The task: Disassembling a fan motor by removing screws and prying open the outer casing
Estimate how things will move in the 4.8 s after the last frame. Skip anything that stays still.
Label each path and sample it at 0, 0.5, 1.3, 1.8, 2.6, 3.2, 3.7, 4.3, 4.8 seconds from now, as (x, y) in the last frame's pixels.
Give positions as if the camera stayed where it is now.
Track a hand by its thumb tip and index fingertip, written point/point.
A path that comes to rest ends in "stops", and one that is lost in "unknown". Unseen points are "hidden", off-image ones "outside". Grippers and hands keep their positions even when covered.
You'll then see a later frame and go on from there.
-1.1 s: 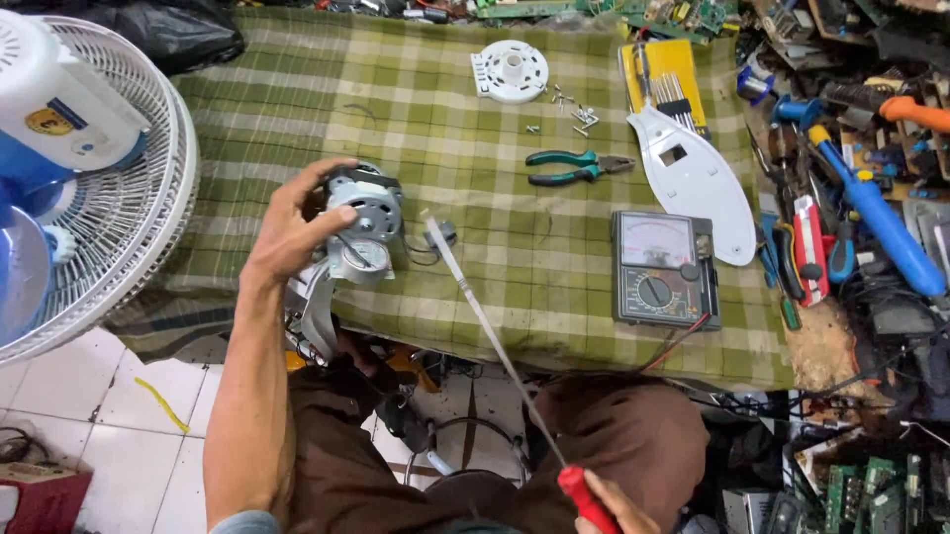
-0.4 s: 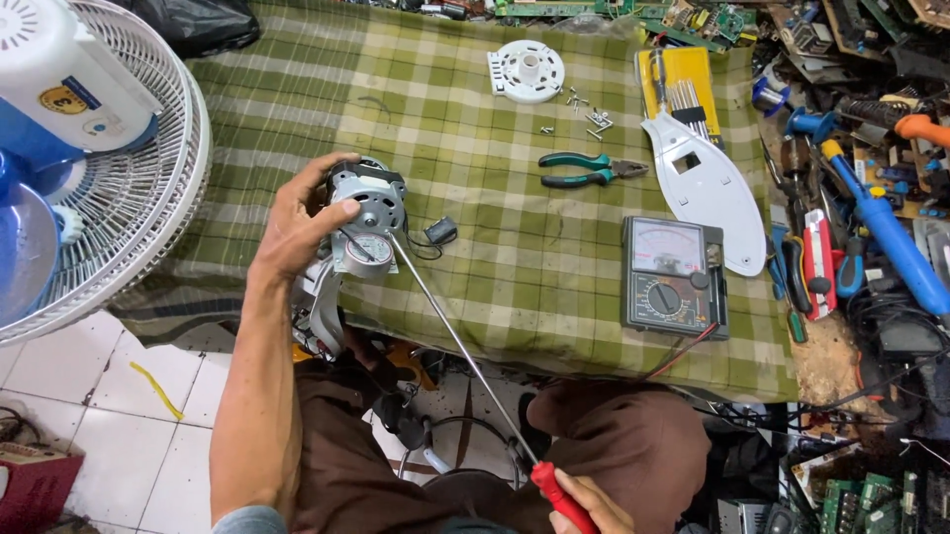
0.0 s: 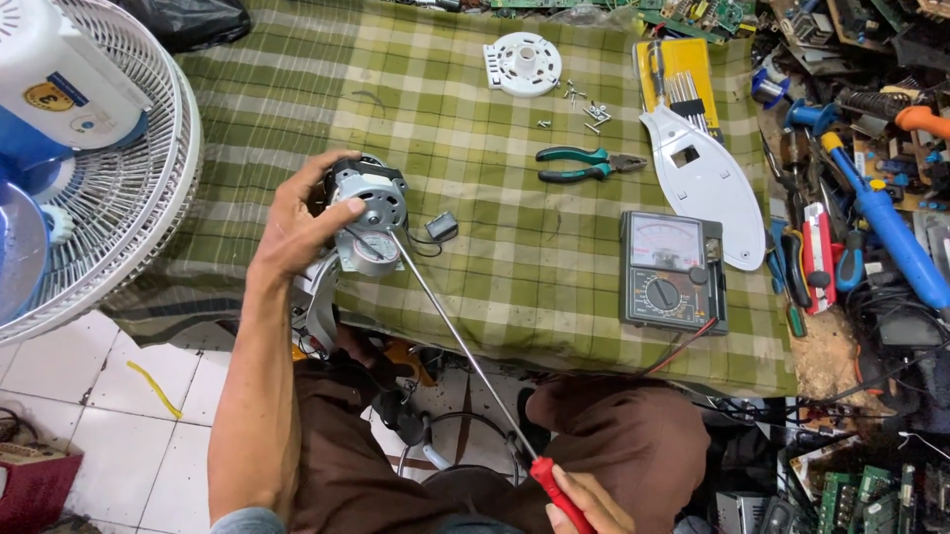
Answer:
metal fan motor with attached white housing: (368, 212) (403, 220) (404, 218) (414, 203) (423, 196) (421, 199) stops
long red-handled screwdriver: (491, 392) (517, 406) (523, 385) (527, 371) (540, 365) (550, 383) stops
left hand: (359, 204)/(357, 154) (415, 216)/(413, 173) (416, 209)/(411, 170) (428, 193)/(421, 146) (440, 183)/(431, 142) (426, 171)/(433, 147) stops
right hand: (552, 507)/(549, 471) (599, 489)/(565, 463) unknown

